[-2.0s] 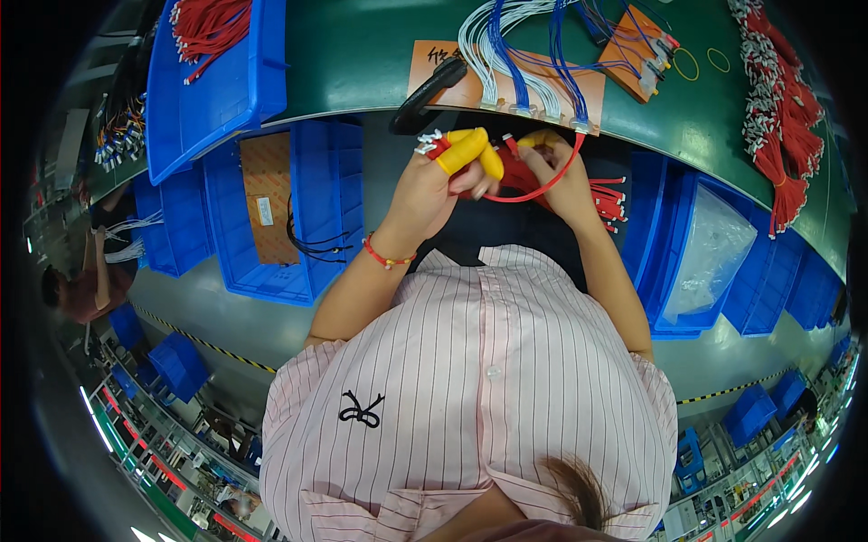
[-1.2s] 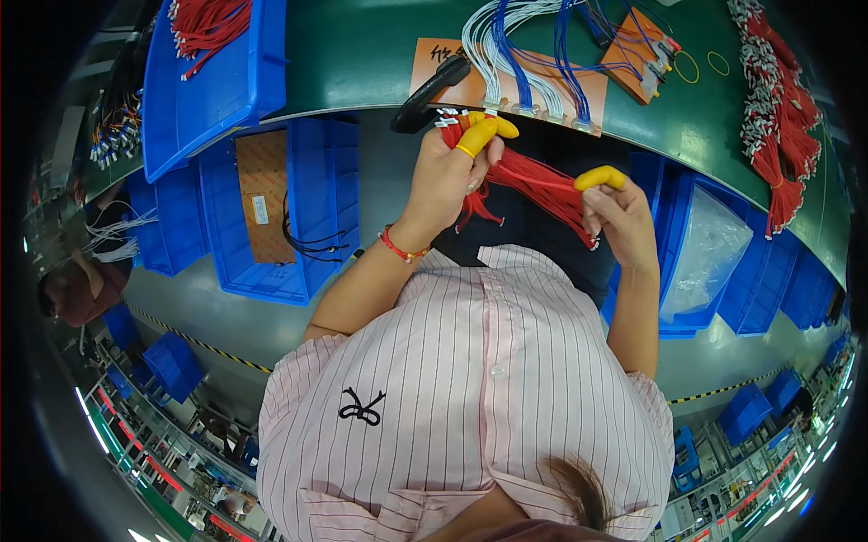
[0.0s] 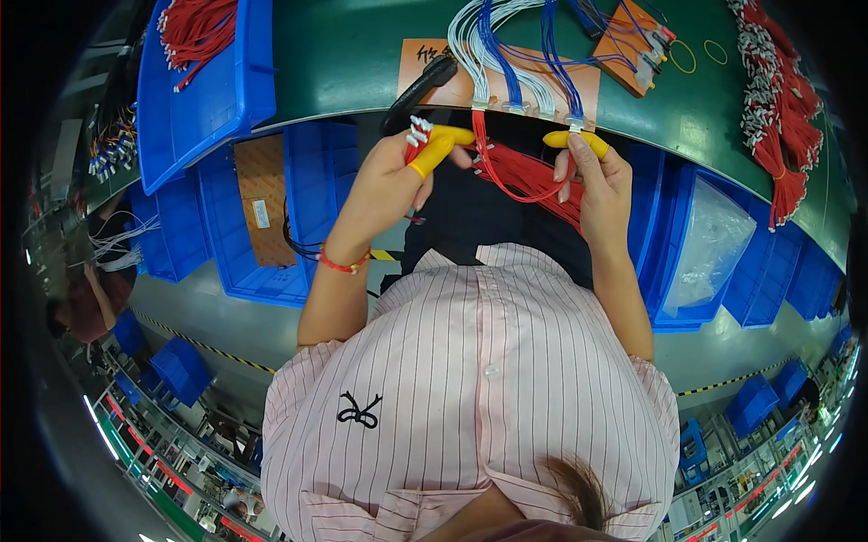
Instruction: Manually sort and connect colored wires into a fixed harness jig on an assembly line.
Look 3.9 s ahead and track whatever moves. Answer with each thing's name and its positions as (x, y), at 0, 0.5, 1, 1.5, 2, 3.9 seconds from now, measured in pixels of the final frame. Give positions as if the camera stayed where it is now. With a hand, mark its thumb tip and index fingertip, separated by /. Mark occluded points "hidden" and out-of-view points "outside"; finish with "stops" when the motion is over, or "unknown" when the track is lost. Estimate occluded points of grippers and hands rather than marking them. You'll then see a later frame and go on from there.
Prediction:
bundle of red wires with white connectors: (416, 149) (434, 155) (453, 130) (451, 182) (445, 139) (435, 188)
red cable with white connectors: (525, 199) (528, 204) (531, 193) (486, 262) hidden hidden
red cable with white connectors: hidden hidden hidden (561, 189) (533, 171) (526, 206)
left hand: (439, 148)/(462, 157) (458, 143)/(481, 145) (481, 106)/(511, 120) (485, 176)/(503, 181) (469, 125)/(497, 139) (440, 187)/(453, 191)
right hand: (578, 137)/(555, 140) (590, 133)/(559, 133) (507, 162)/(513, 153) (534, 171)/(545, 164) (585, 188)/(572, 172) (587, 134)/(561, 136)

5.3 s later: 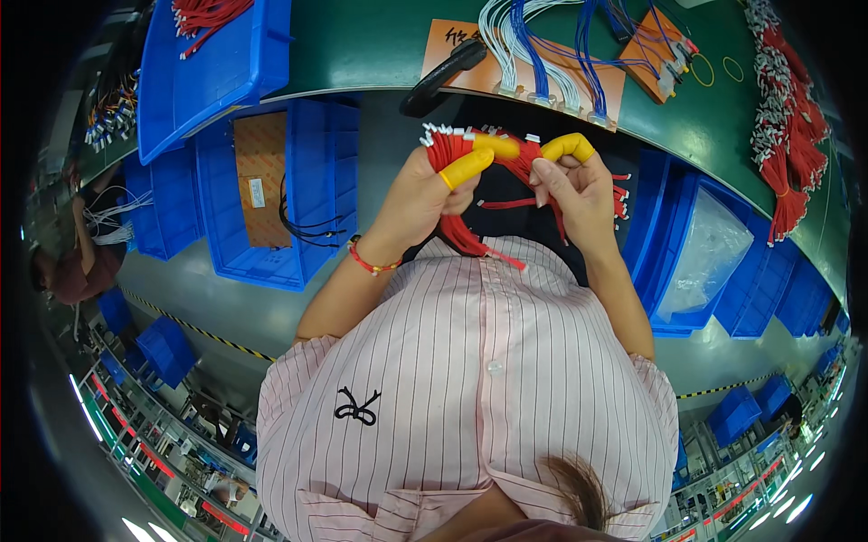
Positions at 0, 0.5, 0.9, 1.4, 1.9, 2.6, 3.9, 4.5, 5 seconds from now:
bundle of red wires with white connectors: (445, 154) (469, 122) (468, 117) (448, 122) (418, 149) (470, 110) (472, 140) (471, 124) (463, 117)
red cable with white connectors: (555, 203) (552, 165) (540, 186) (539, 188) (538, 190) (543, 185) hidden hidden hidden
red cable with white connectors: hidden hidden hidden hidden hidden hidden (537, 155) (556, 164) (526, 183)
left hand: (480, 155)/(496, 166) (502, 113)/(523, 124) (502, 108)/(521, 122) (479, 124)/(497, 133) (446, 142)/(465, 146) (502, 101)/(524, 119) (512, 135)/(530, 128) (499, 111)/(520, 130) (495, 109)/(516, 123)
right hand: (537, 165)/(540, 158) (609, 177)/(598, 167) (603, 155)/(582, 140) (596, 138)/(572, 136) (604, 135)/(578, 137) (549, 177)/(540, 165) (535, 163)/(539, 161) (602, 176)/(594, 167) (581, 161)/(568, 146)

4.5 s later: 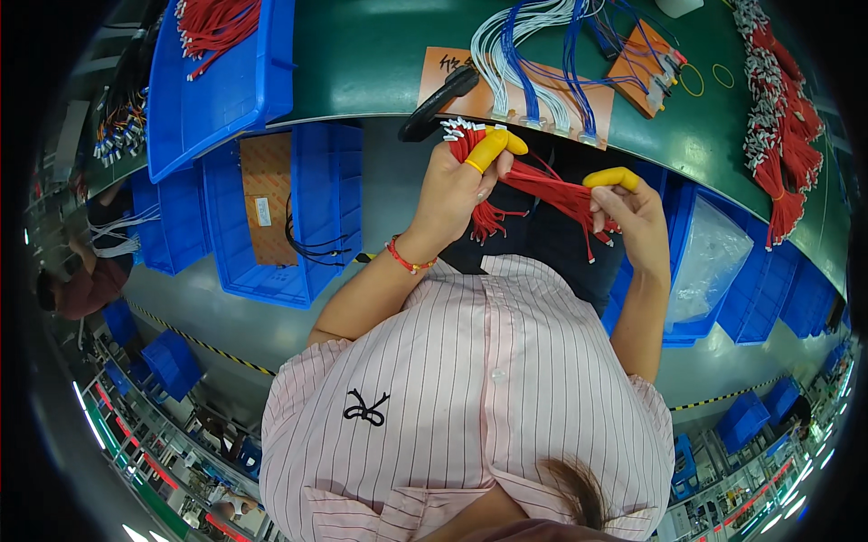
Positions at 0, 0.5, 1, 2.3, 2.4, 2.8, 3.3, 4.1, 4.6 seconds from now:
bundle of red wires with white connectors: (467, 148) (459, 141) (457, 137) (429, 153) (442, 152) (470, 138) (478, 203) (471, 157) (459, 141)
red cable with white connectors: (549, 183) (521, 202) (529, 203) (532, 208) (531, 195) (535, 199) (512, 281) hidden hidden
red cable with white connectors: hidden hidden hidden hidden hidden hidden (570, 190) (556, 209) (558, 183)
left hand: (493, 134)/(514, 152) (489, 132)/(510, 145) (487, 129)/(511, 139) (457, 149)/(476, 164) (470, 143)/(488, 158) (499, 122)/(522, 136) (504, 202)/(510, 216) (506, 148)/(533, 150) (492, 133)/(512, 142)
right hand: (595, 192)/(587, 184) (574, 179)/(560, 165) (588, 159)/(562, 159) (598, 151)/(571, 148) (596, 153)/(572, 149) (538, 170)/(545, 161) (553, 177)/(561, 169) (553, 187)/(547, 212) (625, 177)/(612, 167)

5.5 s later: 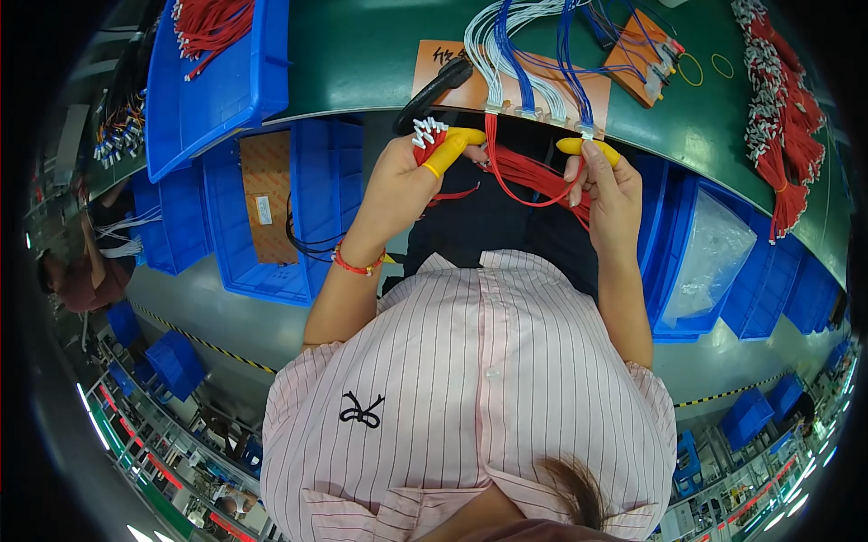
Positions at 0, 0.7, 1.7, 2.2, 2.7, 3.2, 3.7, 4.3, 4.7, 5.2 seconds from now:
bundle of red wires with white connectors: (427, 148) (457, 137) (469, 205) (447, 142) (453, 130) (451, 123) (404, 157) (463, 126) (468, 126) (365, 153)
red cable with white connectors: (534, 205) (534, 201) (515, 277) hidden hidden hidden hidden hidden hidden hidden
red cable with white connectors: hidden hidden (525, 164) (540, 185) (549, 201) (528, 198) (537, 201) (536, 203) (529, 190) hidden
left hand: (453, 146)/(477, 151) (485, 129)/(509, 142) (490, 194)/(497, 215) (481, 130)/(507, 146) (488, 126)/(503, 134) (485, 116)/(504, 122) (434, 144)/(459, 149) (488, 122)/(511, 131) (495, 114)/(517, 134) (394, 139)/(429, 146)
right hand: (592, 144)/(566, 148) (596, 143)/(571, 143) (527, 162)/(526, 157) (548, 190)/(538, 173) (625, 182)/(607, 167) (583, 150)/(565, 142) (586, 143)/(571, 145) (587, 144)/(568, 144) (576, 136)/(549, 142) (522, 177)/(524, 159)

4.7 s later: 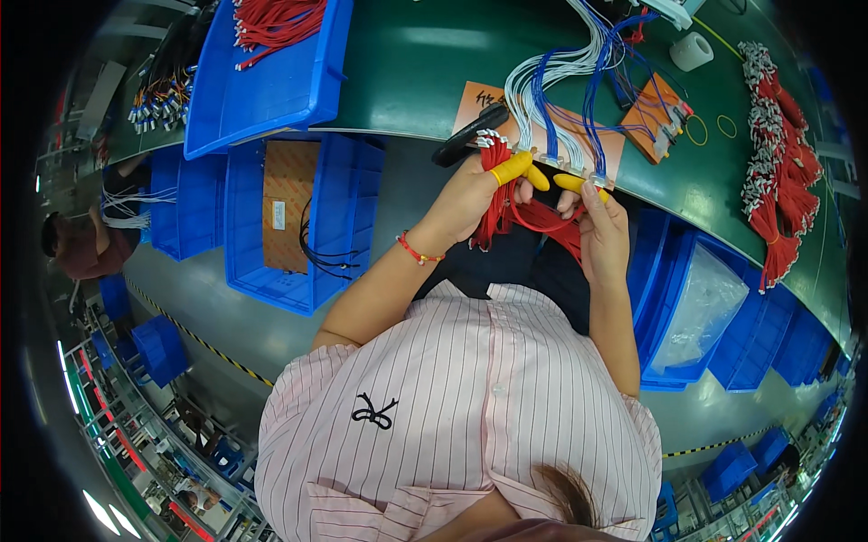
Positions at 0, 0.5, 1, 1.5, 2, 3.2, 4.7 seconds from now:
bundle of red wires with white connectors: (496, 165) (405, 174) (435, 184) (487, 204) (494, 197) (479, 165) (421, 170)
red cable with white connectors: hidden hidden hidden (547, 228) (535, 209) (543, 230) (494, 221)
left hand: (522, 157)/(538, 177) (433, 166)/(463, 178) (462, 184)/(475, 183) (524, 209)/(537, 200) (523, 185)/(540, 187) (507, 162)/(526, 170) (444, 150)/(470, 171)
right hand: (589, 185)/(564, 188) (536, 218)/(540, 201) (537, 208)/(539, 204) (552, 219)/(541, 223) (540, 220)/(545, 213) (599, 197)/(581, 192) (557, 224)/(543, 226)

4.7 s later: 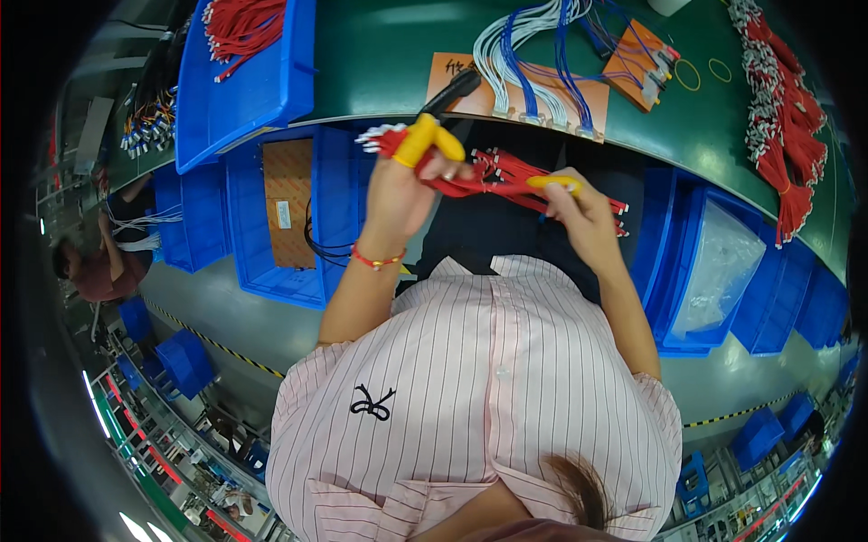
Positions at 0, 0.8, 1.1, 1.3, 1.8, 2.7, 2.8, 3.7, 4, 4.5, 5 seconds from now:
bundle of red wires with white connectors: (399, 145) (473, 179) (439, 159) (455, 150) (462, 136) (462, 142) (477, 167) (470, 166) stops
red cable with white connectors: hidden (527, 180) (529, 181) (544, 184) (539, 182) (547, 189) (528, 206) (533, 197) stops
red cable with white connectors: hidden hidden (564, 167) (611, 171) (622, 183) (647, 173) (599, 169) (612, 158) stops
left hand: (420, 122)/(449, 140) (505, 173)/(518, 161) (473, 142)/(500, 152) (485, 143)/(506, 152) (495, 129)/(507, 138) (493, 140)/(517, 149) (503, 165)/(527, 175) stops
right hand: (551, 186)/(538, 191) (525, 193)/(531, 185) (562, 199)/(550, 193) (604, 192)/(590, 182) (601, 189)/(582, 161) (626, 176)/(602, 163) (579, 155)/(558, 161) (589, 145)/(573, 156) (594, 142)/(582, 156) stops

